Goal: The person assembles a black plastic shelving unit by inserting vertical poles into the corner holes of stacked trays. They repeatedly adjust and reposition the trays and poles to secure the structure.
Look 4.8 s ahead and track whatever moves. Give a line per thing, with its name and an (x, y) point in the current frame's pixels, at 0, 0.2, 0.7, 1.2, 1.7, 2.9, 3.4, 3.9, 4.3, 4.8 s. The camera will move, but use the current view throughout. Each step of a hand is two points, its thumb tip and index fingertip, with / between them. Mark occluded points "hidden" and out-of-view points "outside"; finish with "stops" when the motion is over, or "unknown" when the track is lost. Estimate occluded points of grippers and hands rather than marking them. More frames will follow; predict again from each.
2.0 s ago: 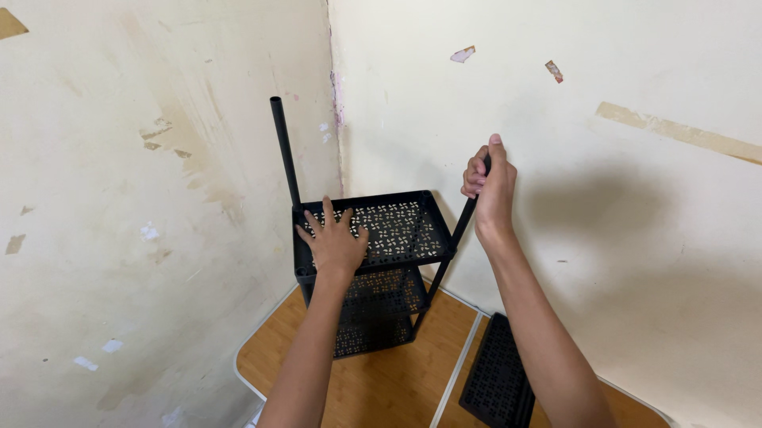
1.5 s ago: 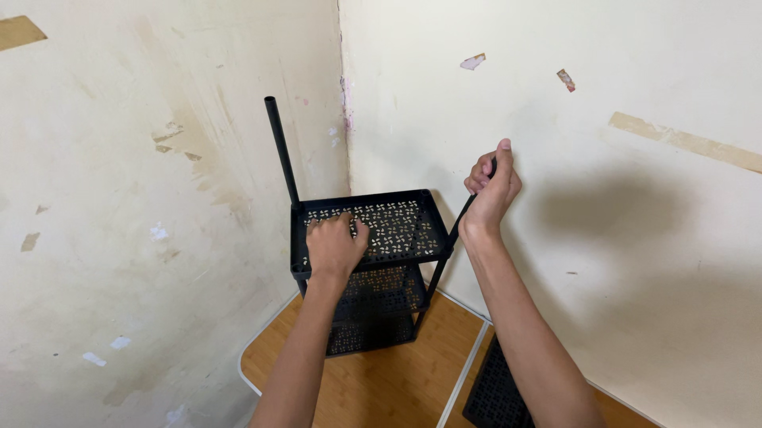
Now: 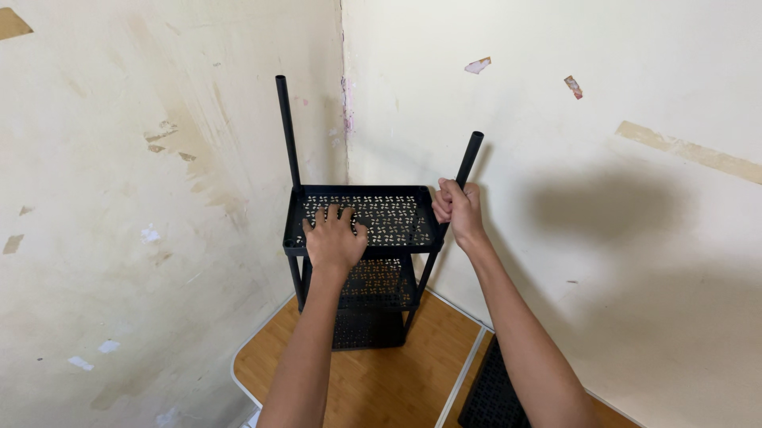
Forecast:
black plastic shelving unit: (362, 254) (361, 253) (364, 252) (365, 253) (364, 254) (364, 255) (365, 260) (359, 270) (348, 274) (349, 276)
black plastic pole: (460, 184) (455, 182) (458, 185) (458, 187) (457, 187) (459, 190) (449, 203) stops
black plastic pole: (288, 133) (288, 133) (288, 133) (288, 133) (288, 133) (288, 133) (288, 133) (288, 133) (288, 133) (249, 158)
left hand: (356, 225)/(347, 210) (357, 225)/(346, 209) (359, 227)/(346, 210) (360, 227)/(346, 210) (362, 229)/(347, 211) (363, 232)/(349, 212) (363, 238)/(349, 216) (364, 255)/(349, 229) (277, 153)/(238, 136) (251, 100)/(267, 139)
right hand: (443, 181)/(458, 204) (448, 174)/(444, 191) (471, 126)/(447, 149) (473, 123)/(460, 158) (471, 120)/(476, 157) (478, 129)/(476, 157) (410, 164)/(402, 158) (374, 224)/(371, 194) (357, 234)/(357, 201) (340, 211)/(353, 205)

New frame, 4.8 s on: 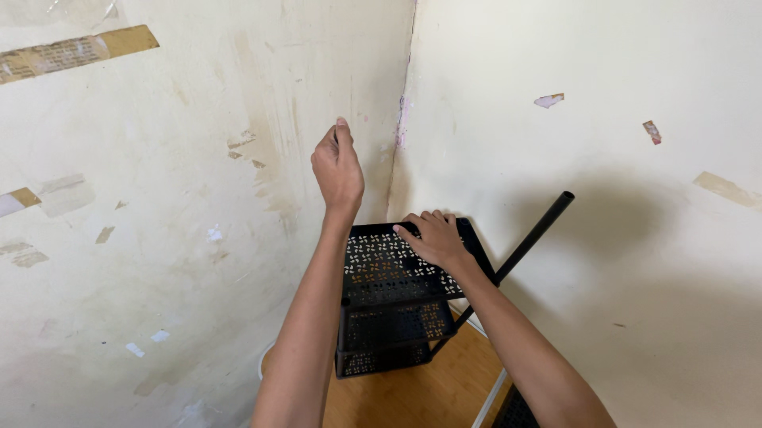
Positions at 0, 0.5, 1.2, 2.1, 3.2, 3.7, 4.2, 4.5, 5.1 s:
black plastic pole: (341, 178) (339, 176) (340, 177) (345, 186) (348, 198) (347, 202) (345, 206) (342, 205) (339, 202)
left hand: (339, 120)/(346, 158) (335, 113)/(339, 154) (340, 121)/(340, 159) (339, 123)/(335, 160) (367, 170)/(357, 204) (362, 185)/(356, 215) (358, 202)/(356, 231) (358, 207)/(351, 235) (353, 205)/(349, 232)
right hand: (396, 229)/(407, 224) (404, 226)/(409, 227) (405, 228)/(410, 228) (408, 229)/(412, 228) (411, 235)/(415, 236) (410, 237)/(415, 238) (412, 238)/(416, 240) (412, 239)/(415, 240) (410, 270)/(414, 228)

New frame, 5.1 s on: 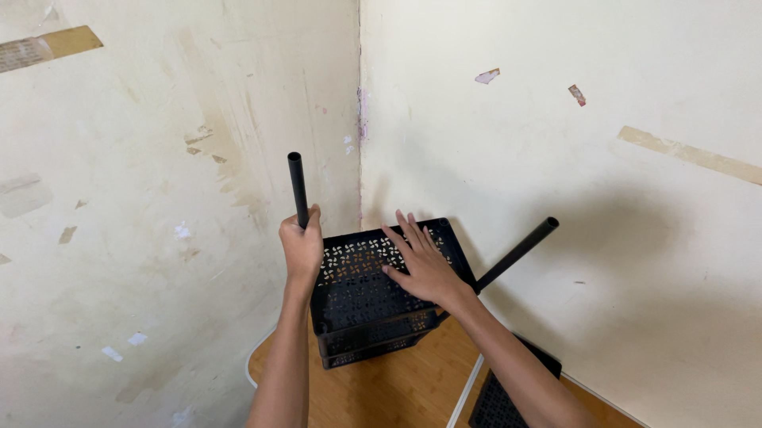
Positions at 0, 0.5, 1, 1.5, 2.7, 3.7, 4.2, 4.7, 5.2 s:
black plastic shelving unit: (379, 295) (375, 283) stops
black plastic pole: (516, 254) (516, 254) (516, 254) (484, 214) (487, 218) (487, 210) stops
black plastic pole: (301, 204) (295, 168) stops
left hand: (316, 207)/(314, 235) (352, 226)/(308, 205) (377, 239)/(363, 212) (375, 239)/(363, 210) (377, 240)/(367, 219) stops
right hand: (383, 268)/(385, 225) (384, 253)/(385, 234) (437, 233)/(429, 226) (511, 151)/(487, 177) (510, 151)/(498, 183) (473, 189)/(489, 220) (508, 146)/(490, 166) (511, 153)/(489, 165) (514, 153)/(498, 186)

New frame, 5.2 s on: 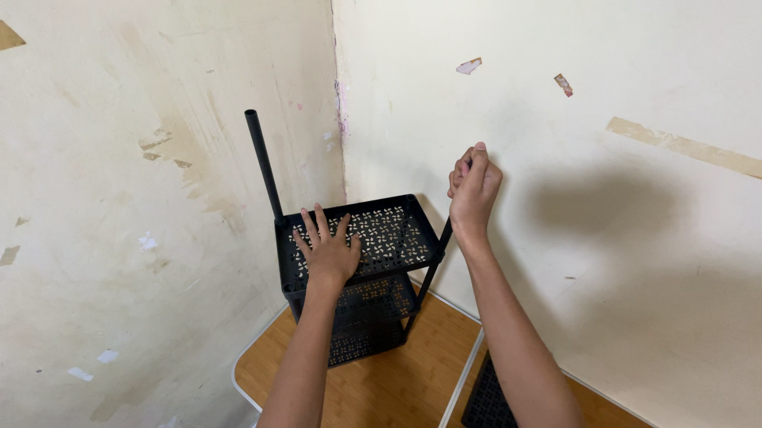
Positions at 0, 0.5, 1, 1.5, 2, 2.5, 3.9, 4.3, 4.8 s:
black plastic shelving unit: (360, 276) (361, 281) (371, 284) (372, 288) (372, 295) (374, 293) (365, 290) (366, 286) (365, 272)
black plastic pole: (460, 202) (455, 216) (455, 216) (455, 216) (455, 216) (455, 216) (455, 216) (469, 207) (469, 184)
black plastic pole: (264, 164) (264, 164) (264, 164) (276, 166) (273, 173) (280, 169) (270, 172) (271, 171) (273, 177)
left hand: (356, 236)/(345, 215) (359, 238)/(346, 215) (305, 196)/(273, 169) (264, 102)/(274, 146) (263, 104)/(259, 146) (291, 166)/(297, 191) (271, 123)/(272, 134) (267, 122)/(276, 145) (268, 127)/(279, 158)
right hand: (484, 144)/(470, 177) (385, 182)/(359, 161) (355, 223)/(354, 211) (354, 226)/(355, 216) (355, 230)/(357, 218) (356, 229)/(357, 218) (400, 201)/(393, 202) (479, 154)/(499, 137) (475, 145)/(469, 168)

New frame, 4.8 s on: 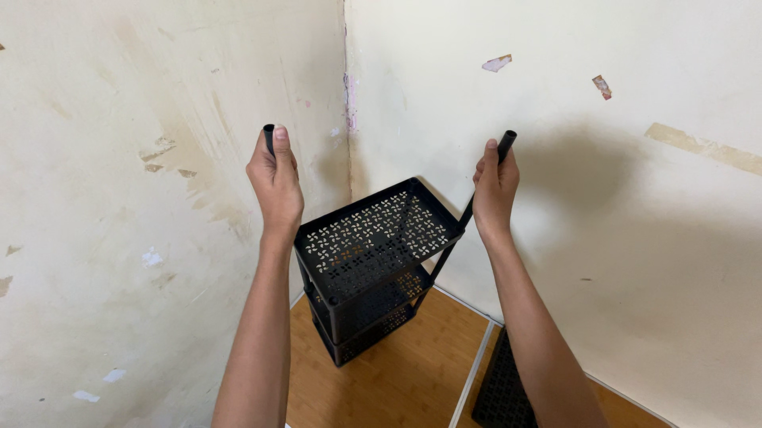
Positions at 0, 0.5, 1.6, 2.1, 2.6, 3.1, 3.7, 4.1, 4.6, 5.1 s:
black plastic pole: (486, 184) (494, 188) (494, 189) (547, 212) stops
black plastic pole: (282, 181) (291, 183) (284, 181) (311, 194) stops
black plastic pole: hidden hidden (528, 400) (528, 400) (528, 400) (528, 400) (528, 400) (536, 410) (532, 352) (501, 289)
left hand: (277, 128)/(287, 160) (289, 157)/(295, 180) (299, 177)/(298, 198) (354, 225)/(318, 218) (498, 294)/(482, 284) (559, 375)/(555, 356) (577, 400)/(564, 382) (578, 408)/(566, 392) (583, 357)/(572, 342) (566, 303)/(553, 278)
right hand: (491, 143)/(483, 166) (497, 162)/(485, 175) (480, 199)/(473, 201) (563, 251)/(558, 231) (641, 321)/(630, 307) (622, 397)/(619, 366) (594, 415)/(589, 383) (597, 415)/(588, 386) (591, 367)/(588, 338) (577, 310)/(576, 275)

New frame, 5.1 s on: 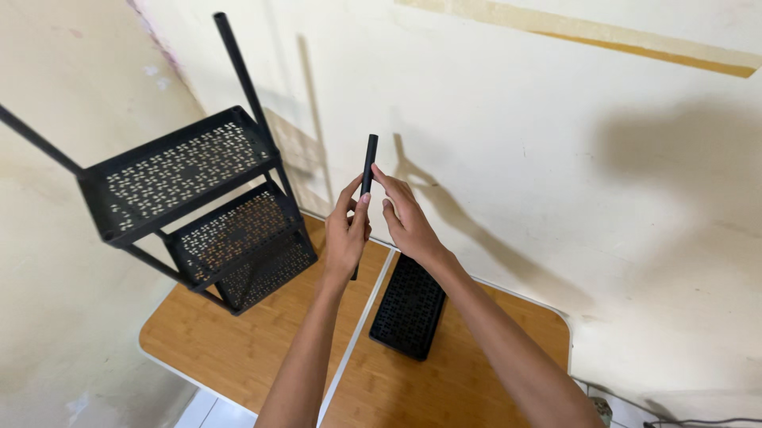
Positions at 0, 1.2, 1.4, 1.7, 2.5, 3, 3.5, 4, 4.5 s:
black plastic shelving unit: (208, 216) (208, 216) (233, 205) (255, 182) (274, 184) (280, 188) (276, 190) stops
black plastic pole: (363, 204) (220, 129) (214, 127) (184, 101) (159, 112) (191, 118) (193, 124) (170, 115) (166, 122)
left hand: (368, 194)/(364, 174) (174, 107)/(188, 104) (167, 108)/(183, 105) (139, 102)/(149, 90) (123, 114)/(123, 101) (149, 124)/(142, 106) (145, 128)/(140, 114) (61, 13)/(105, 58) (61, 21)/(75, 64)
right hand: (382, 201)/(372, 163) (221, 208)/(221, 176) (212, 211)/(211, 176) (269, 179)/(227, 147) (304, 177)/(254, 151) (275, 191)/(263, 158) (247, 185)/(268, 146) (245, 177)/(269, 144) (240, 177)/(267, 145)

